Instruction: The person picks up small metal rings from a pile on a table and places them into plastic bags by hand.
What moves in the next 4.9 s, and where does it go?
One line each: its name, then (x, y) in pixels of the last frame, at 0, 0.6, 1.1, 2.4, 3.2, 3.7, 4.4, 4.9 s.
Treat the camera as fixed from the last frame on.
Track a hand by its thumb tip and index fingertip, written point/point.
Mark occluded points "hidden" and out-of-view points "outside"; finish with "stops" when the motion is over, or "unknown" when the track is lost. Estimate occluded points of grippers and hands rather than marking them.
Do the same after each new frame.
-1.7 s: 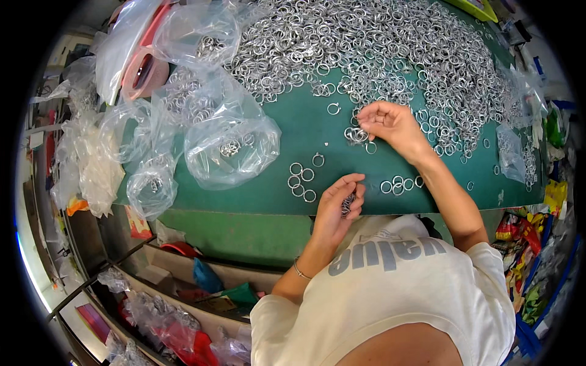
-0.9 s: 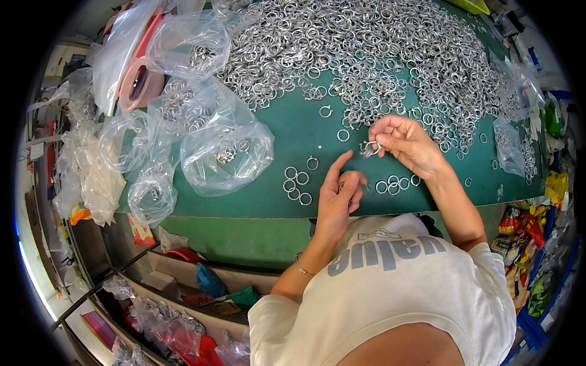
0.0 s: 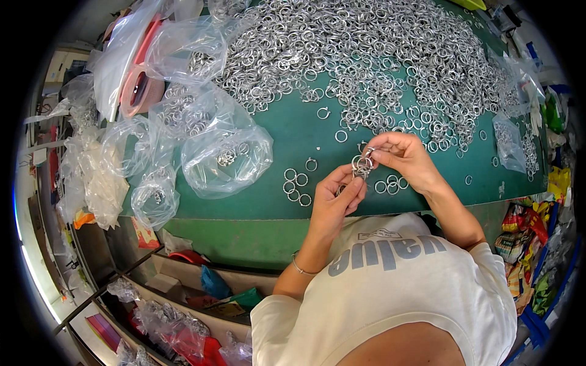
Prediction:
handful of metal rings: (341, 190) (320, 183) (305, 178) (342, 185) (347, 187) (354, 187) (365, 191) (353, 194)
tangled cluster of metal rings: (363, 165) (363, 162) (318, 146) (299, 129) stops
small clump of metal rings: hidden hidden hidden hidden hidden hidden (365, 106) (404, 77)
left hand: (358, 177)/(367, 168) (345, 169)/(356, 177) (318, 157)/(318, 149) (356, 172)/(355, 164) (361, 174)/(361, 165) (369, 176)/(370, 166) (373, 169)/(382, 168) (360, 169)/(371, 166)
right hand: (372, 154)/(365, 150) (375, 153)/(370, 150) (359, 134)/(354, 111) (396, 133)/(392, 119) (406, 138)/(409, 131) (393, 136)/(399, 127) (372, 120)/(371, 99) (414, 81)/(405, 73)

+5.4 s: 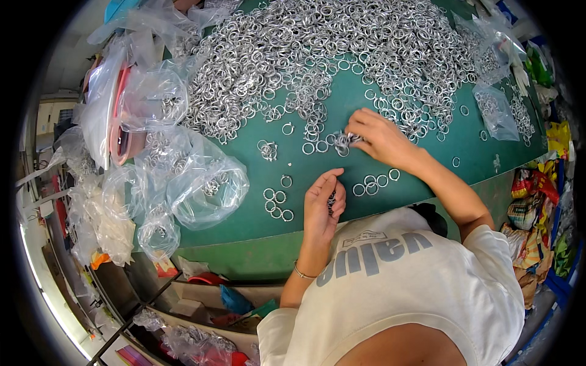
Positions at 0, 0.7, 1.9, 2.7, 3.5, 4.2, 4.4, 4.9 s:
clump of metal rings: (342, 142) (369, 70) hidden hidden hidden hidden hidden hidden
silver metal ring: hidden (356, 122) (345, 114) (345, 111) hidden hidden hidden hidden
linked metal rings: hidden hidden hidden hidden hidden (336, 119) (344, 127) (345, 152)
left hand: (333, 176)/(343, 171) (332, 177)/(342, 172) (334, 172)/(347, 168) (333, 174)/(344, 169) (325, 166)/(337, 159) (330, 170)/(340, 163) stops
right hand: (355, 147)/(349, 127) (378, 79)/(376, 57) (346, 123)/(337, 114) (364, 112)/(356, 105) (330, 133)/(328, 122) (348, 115)/(351, 113) (355, 120)/(357, 118) (336, 123)/(341, 117)

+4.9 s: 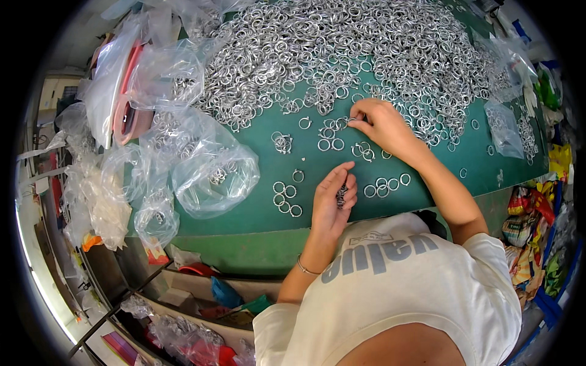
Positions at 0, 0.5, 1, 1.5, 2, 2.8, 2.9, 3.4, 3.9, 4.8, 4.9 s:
handful of metal rings: (342, 196) (342, 196) (347, 199) (332, 178) (323, 172) (329, 178) (333, 176) (330, 183) (335, 188) (332, 186) (330, 187)
interlocked pair of metal rings: hidden hidden (349, 110) (356, 148) (361, 161) (357, 165) (358, 165) (356, 166) (356, 173) (357, 177) (358, 179)
left hand: (343, 170)/(353, 163) (343, 170)/(352, 163) (348, 173)/(359, 167) (346, 165)/(346, 154) (339, 157)/(340, 154) (342, 159)/(349, 158) (347, 162)/(354, 163) (345, 167)/(352, 168) (359, 178)/(353, 164) (350, 171)/(356, 176) (353, 173)/(356, 177)
right hand: (353, 122)/(358, 116) (358, 132)/(361, 119) (351, 115)/(349, 107) (355, 147)/(353, 149) (358, 160)/(350, 151) (368, 166)/(354, 160) (367, 165)/(354, 159) (365, 162)/(362, 158) (366, 165)/(362, 160) (364, 175)/(363, 171) (364, 177)/(363, 173)

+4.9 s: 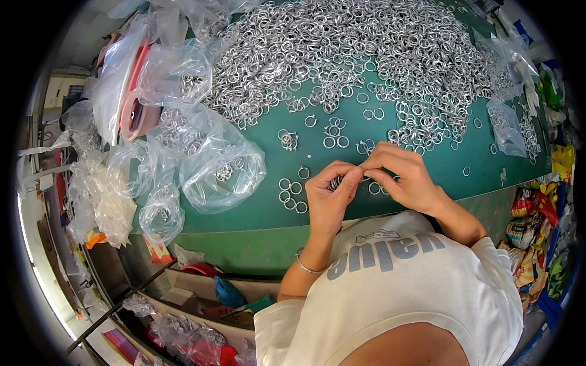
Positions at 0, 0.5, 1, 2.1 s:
interlocked pair of metal rings: (363, 175) (362, 184) (365, 181) (362, 190)
left hand: (358, 169)/(361, 173) (355, 175)/(360, 186) (358, 169)/(365, 179) (358, 169)/(362, 186)
right hand: (368, 172)/(368, 168) (369, 182)/(371, 179) (372, 179)/(374, 181) (367, 193)/(373, 193)

